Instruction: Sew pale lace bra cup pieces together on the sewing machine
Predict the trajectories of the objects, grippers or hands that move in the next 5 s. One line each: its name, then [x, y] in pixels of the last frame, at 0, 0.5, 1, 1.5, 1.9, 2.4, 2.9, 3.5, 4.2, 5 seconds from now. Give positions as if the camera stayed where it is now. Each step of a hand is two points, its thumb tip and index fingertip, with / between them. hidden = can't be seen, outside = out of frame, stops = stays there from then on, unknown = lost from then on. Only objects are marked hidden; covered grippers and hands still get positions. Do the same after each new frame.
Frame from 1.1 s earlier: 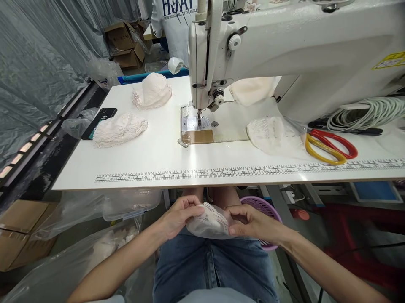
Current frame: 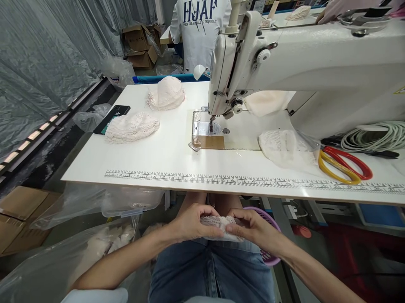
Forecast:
pale lace bra cup piece: [221, 228] [218, 226] [192, 193] [196, 153] [197, 142] [202, 139] [201, 124] [198, 123] [198, 123] [197, 119]
left hand: [226, 236]/[222, 227] [220, 221]/[217, 224] [207, 169]/[203, 173] [208, 135]/[207, 138] [205, 124]/[201, 125] [204, 135]/[209, 133] [203, 129]/[211, 127] [203, 141]/[203, 144] [205, 141]/[205, 144] [209, 141]/[206, 136]
right hand: [225, 227]/[232, 232] [220, 224]/[230, 230] [210, 177]/[223, 191] [225, 139]/[212, 140] [223, 138]/[210, 139] [216, 142]/[210, 138] [215, 141]/[212, 132] [219, 139]/[213, 137] [218, 141]/[213, 139] [217, 141]/[211, 136]

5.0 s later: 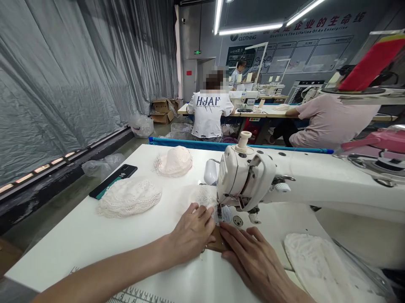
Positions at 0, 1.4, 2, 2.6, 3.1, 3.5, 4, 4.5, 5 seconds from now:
pale lace bra cup piece: [201, 200] outside outside outside [170, 269] [185, 248] [196, 235] [184, 226] [182, 224]
left hand: [215, 235]/[211, 226] outside outside outside [198, 238]/[189, 238] [208, 225]/[202, 224] [207, 206]/[209, 216] [213, 232]/[214, 231] [214, 231]/[215, 231]
right hand: [226, 247]/[218, 230] outside outside outside [217, 267]/[226, 288] [235, 255]/[214, 248] [231, 248]/[211, 241] [242, 248]/[224, 243] [236, 250]/[221, 245]

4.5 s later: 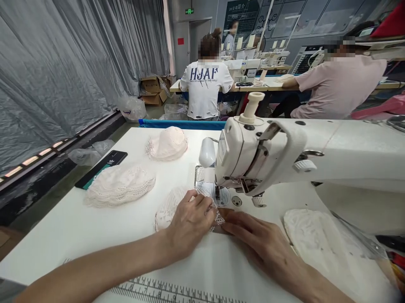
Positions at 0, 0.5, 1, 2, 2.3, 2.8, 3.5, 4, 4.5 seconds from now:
pale lace bra cup piece: [180, 210] [177, 209] [187, 185] [189, 185] [189, 183] [190, 176] [182, 212] [174, 281] outside
left hand: [211, 214]/[212, 213] [212, 213]/[213, 213] [218, 198]/[212, 198] [209, 209]/[216, 212] [210, 207]/[216, 211] [209, 196]/[216, 195] [178, 201]/[180, 199] [188, 244]/[189, 228] unknown
right hand: [241, 228]/[223, 225] [236, 232]/[220, 226] [238, 221]/[218, 210] [232, 226]/[218, 218] [231, 226]/[217, 217] [229, 225]/[218, 213] [232, 231]/[222, 224] [199, 267]/[203, 249] outside

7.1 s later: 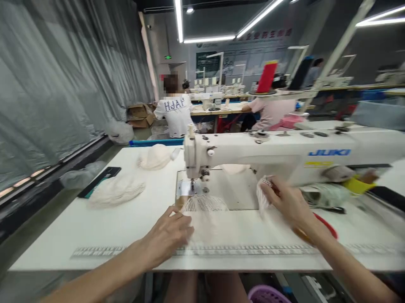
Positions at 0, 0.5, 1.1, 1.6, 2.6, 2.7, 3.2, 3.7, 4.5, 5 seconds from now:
pale lace bra cup piece: [204, 219] [200, 231] [201, 228] [204, 226] [199, 218] [197, 213] [197, 204] [198, 201] stops
left hand: [190, 238]/[190, 236] [190, 213]/[186, 204] [194, 203]/[194, 203] [197, 205]/[195, 196] [192, 198]/[194, 199] [191, 194]/[192, 196] [190, 186]/[189, 190] [192, 205]/[193, 209] stops
right hand: [263, 186]/[266, 188] [197, 208]/[196, 198] [197, 198]/[204, 206] [200, 194]/[204, 201] [200, 200]/[203, 200] [200, 196]/[202, 195] [200, 193]/[198, 188] [198, 213]/[197, 211] [204, 209]/[203, 215] [202, 215]/[201, 219]

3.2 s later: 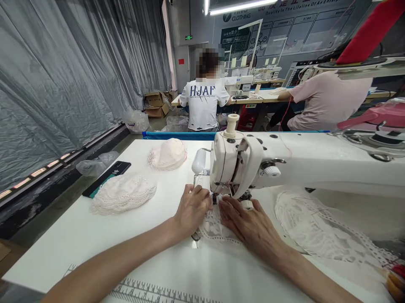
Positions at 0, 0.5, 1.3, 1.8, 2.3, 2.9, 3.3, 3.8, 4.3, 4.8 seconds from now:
pale lace bra cup piece: [216, 221] [220, 219] [222, 219] [222, 220] [222, 222] [222, 221] [221, 217] [217, 202] stops
left hand: [211, 200]/[209, 204] [215, 235]/[216, 239] [216, 237]/[217, 241] [213, 235]/[216, 242] [211, 234]/[214, 244] [212, 237]/[218, 241] [216, 239]/[221, 239] [216, 213]/[215, 210] [213, 209]/[215, 209] [210, 214]/[213, 219]
right hand: [225, 214]/[221, 203] [225, 252]/[223, 244] [235, 247]/[233, 256] [230, 255]/[228, 259] [230, 266]/[229, 268] [229, 264]/[228, 264] [231, 287]/[220, 244] [220, 234]/[219, 204] [221, 237]/[217, 205] [226, 241]/[223, 220]

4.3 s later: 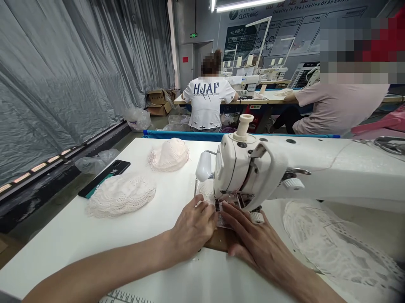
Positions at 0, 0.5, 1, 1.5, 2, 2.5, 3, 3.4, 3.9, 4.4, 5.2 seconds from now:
pale lace bra cup piece: [219, 209] [219, 210] [218, 206] [218, 203] [204, 206] [178, 276] [177, 290] [179, 282] [180, 281] [183, 259] [194, 208]
left hand: [215, 217]/[217, 217] [212, 224]/[215, 228] [206, 213]/[210, 218] [204, 201]/[205, 210] [199, 222]/[202, 227] outside [210, 241]/[217, 229] [200, 229]/[207, 223] [199, 226]/[207, 220] [199, 210]/[205, 202] unknown
right hand: [224, 251]/[219, 214] [230, 257]/[226, 231] [230, 243]/[225, 221] [226, 236]/[223, 221] [218, 250]/[217, 226] [230, 278]/[217, 279] [238, 273]/[225, 273] [235, 264]/[222, 265] [235, 265]/[223, 265] [236, 256]/[220, 253] [222, 248]/[218, 229]

